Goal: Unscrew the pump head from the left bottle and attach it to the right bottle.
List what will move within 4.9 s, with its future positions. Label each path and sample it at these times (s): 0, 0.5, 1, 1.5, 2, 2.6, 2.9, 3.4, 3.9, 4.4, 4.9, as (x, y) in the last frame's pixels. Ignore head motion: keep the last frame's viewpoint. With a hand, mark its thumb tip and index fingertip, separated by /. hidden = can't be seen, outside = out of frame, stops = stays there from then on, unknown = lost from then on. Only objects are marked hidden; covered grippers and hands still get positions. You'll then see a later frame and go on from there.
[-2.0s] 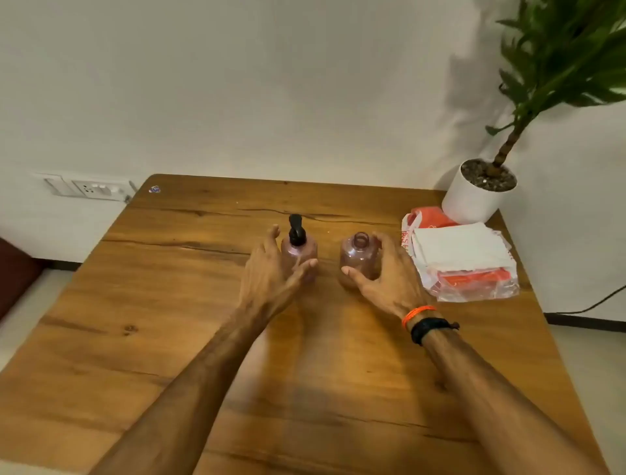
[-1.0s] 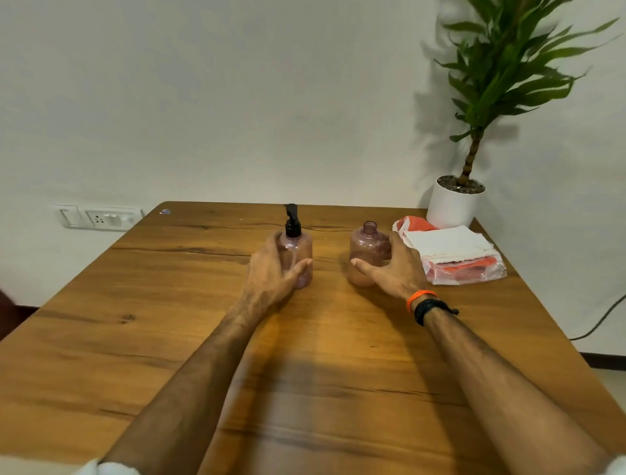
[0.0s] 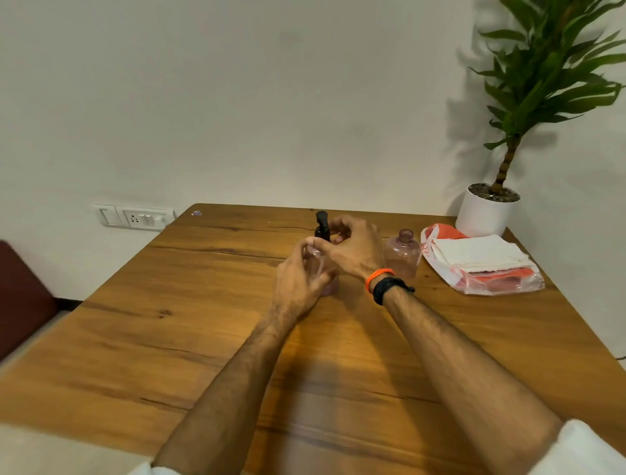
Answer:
left hand: (338, 266)/(313, 239) (334, 267)/(310, 236) (339, 268)/(311, 243) (337, 282)/(310, 254) stops

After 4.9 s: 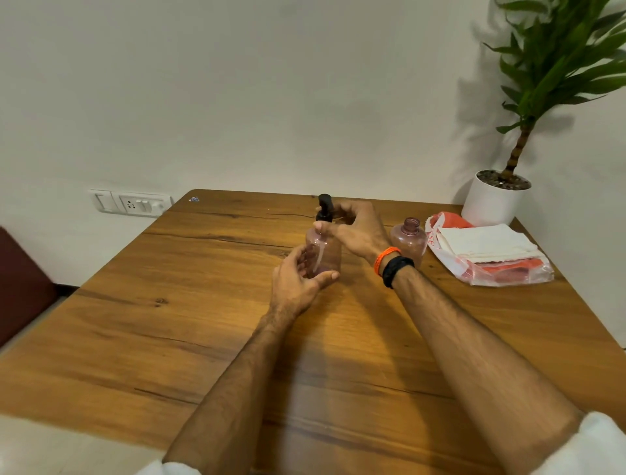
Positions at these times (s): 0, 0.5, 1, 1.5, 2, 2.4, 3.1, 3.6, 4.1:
black pump head: (326, 209) (329, 187) (351, 160) (425, 120) (460, 136) (419, 189) (416, 210) stops
empty translucent purple bottle: (323, 252) (324, 252) (324, 253) (350, 251) stops
left hand: (339, 274)/(310, 244) (340, 275)/(310, 244) (340, 274)/(309, 243) (379, 227)/(337, 195) (430, 260)/(385, 222) (429, 263)/(396, 229) stops
right hand: (314, 223)/(319, 213) (317, 196)/(327, 184) (334, 168)/(345, 161) (404, 128)/(413, 123) (443, 140)/(454, 134) (404, 196)/(415, 188) (397, 225)/(414, 212) stops

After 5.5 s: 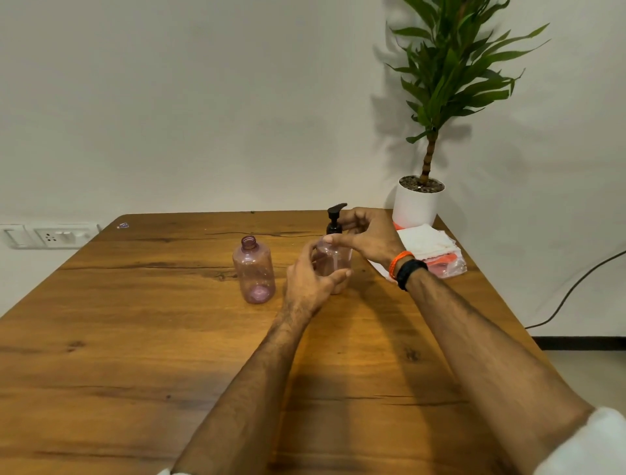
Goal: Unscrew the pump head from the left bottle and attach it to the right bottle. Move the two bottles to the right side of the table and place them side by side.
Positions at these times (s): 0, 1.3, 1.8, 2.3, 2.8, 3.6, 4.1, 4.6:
left hand: (350, 269)/(322, 239) (352, 269)/(323, 239) (351, 267)/(320, 243) (351, 271)/(322, 240) (348, 268)/(320, 244) (341, 291)/(309, 254) (335, 291)/(311, 259) (222, 324)/(211, 306)
right hand: (325, 238)/(334, 223) (328, 238)/(326, 221) (319, 237)/(326, 222) (330, 240)/(325, 223) (318, 232)/(326, 224) (342, 275)/(345, 252) (352, 265)/(355, 254) (249, 284)/(277, 249)

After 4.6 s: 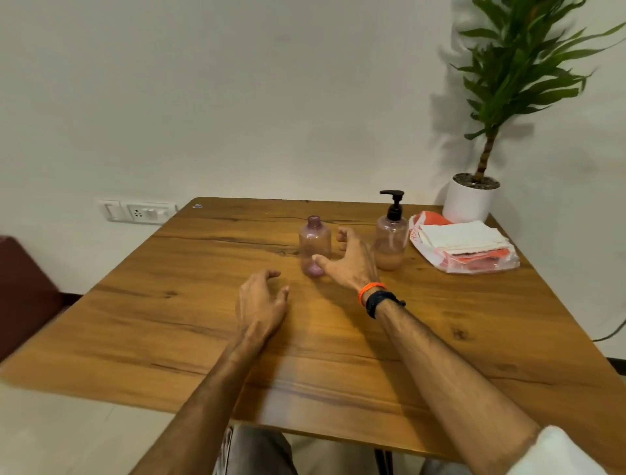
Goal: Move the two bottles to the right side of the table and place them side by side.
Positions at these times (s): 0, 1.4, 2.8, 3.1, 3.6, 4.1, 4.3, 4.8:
black pump head: (395, 206) (395, 206) (396, 206) (395, 207) (396, 232) (397, 240) stops
empty translucent purple bottle: (315, 247) (530, 270) (528, 275) stops
translucent purple bottle with liquid: (390, 242) (390, 242) (390, 238) (389, 240) (391, 269) (404, 283) (405, 283) (409, 280)
left hand: (288, 288)/(279, 273) (451, 302)/(435, 287) (337, 284)/(328, 278) (338, 284)/(330, 275) (318, 287)/(309, 277) (299, 289)/(291, 280) stops
right hand: (313, 256)/(337, 230) (505, 269)/(544, 251) (370, 234)/(399, 181) (369, 237)/(400, 180) (369, 259)/(395, 204) (382, 270)/(386, 216) (384, 270)/(389, 217) (388, 267)/(390, 220)

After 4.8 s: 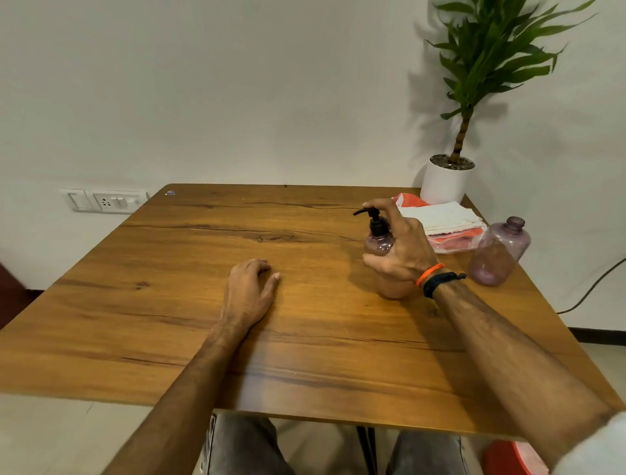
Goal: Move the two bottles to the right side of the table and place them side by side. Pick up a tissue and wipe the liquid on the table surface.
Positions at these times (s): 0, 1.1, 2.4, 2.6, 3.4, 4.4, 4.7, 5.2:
black pump head: (377, 221) (375, 236) (376, 220) (360, 209) (331, 180) stops
translucent purple bottle with liquid: (386, 261) (388, 277) (372, 259) (358, 246) (331, 212) stops
left hand: (277, 275)/(270, 266) (275, 277)/(268, 269) (273, 275)/(268, 267) (273, 274)/(268, 266) (274, 274)/(270, 265) (398, 218)/(390, 215) (410, 210)/(401, 211) (417, 213)/(398, 214)
right hand: (365, 249)/(366, 202) (365, 269)/(361, 215) (349, 274)/(379, 234) (337, 260)/(367, 227) (321, 233)/(349, 213) (398, 268)/(413, 282) (398, 266)/(414, 280) (397, 263)/(413, 277)

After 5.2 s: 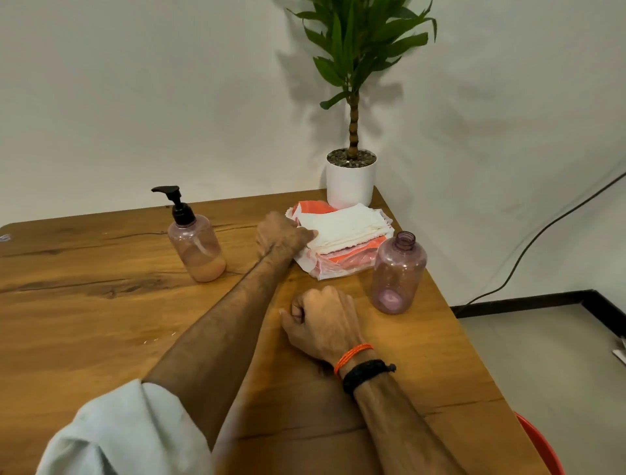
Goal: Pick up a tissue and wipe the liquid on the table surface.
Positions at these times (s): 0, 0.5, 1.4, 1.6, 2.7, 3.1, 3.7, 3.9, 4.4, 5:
white paper tissue: (340, 223) (327, 220) (327, 224) (326, 222) (288, 223) (207, 280) (135, 345) (131, 348) (125, 352) (120, 360)
left hand: (315, 226)/(295, 229) (296, 229)/(292, 225) (301, 224)/(291, 227) (300, 223)/(292, 227) (268, 243)/(259, 243) (192, 304)/(187, 295) (107, 331)/(110, 319) (110, 335)/(104, 324) (119, 334)/(126, 316) (125, 335)/(131, 315)
right hand: (279, 306)/(302, 319) (277, 305)/(304, 321) (276, 305)/(304, 321) (278, 305)/(304, 321) (278, 307)/(303, 321) (221, 288)/(229, 293) (148, 320)/(169, 286) (142, 318)/(167, 289) (119, 318)/(138, 299) (105, 311)/(133, 306)

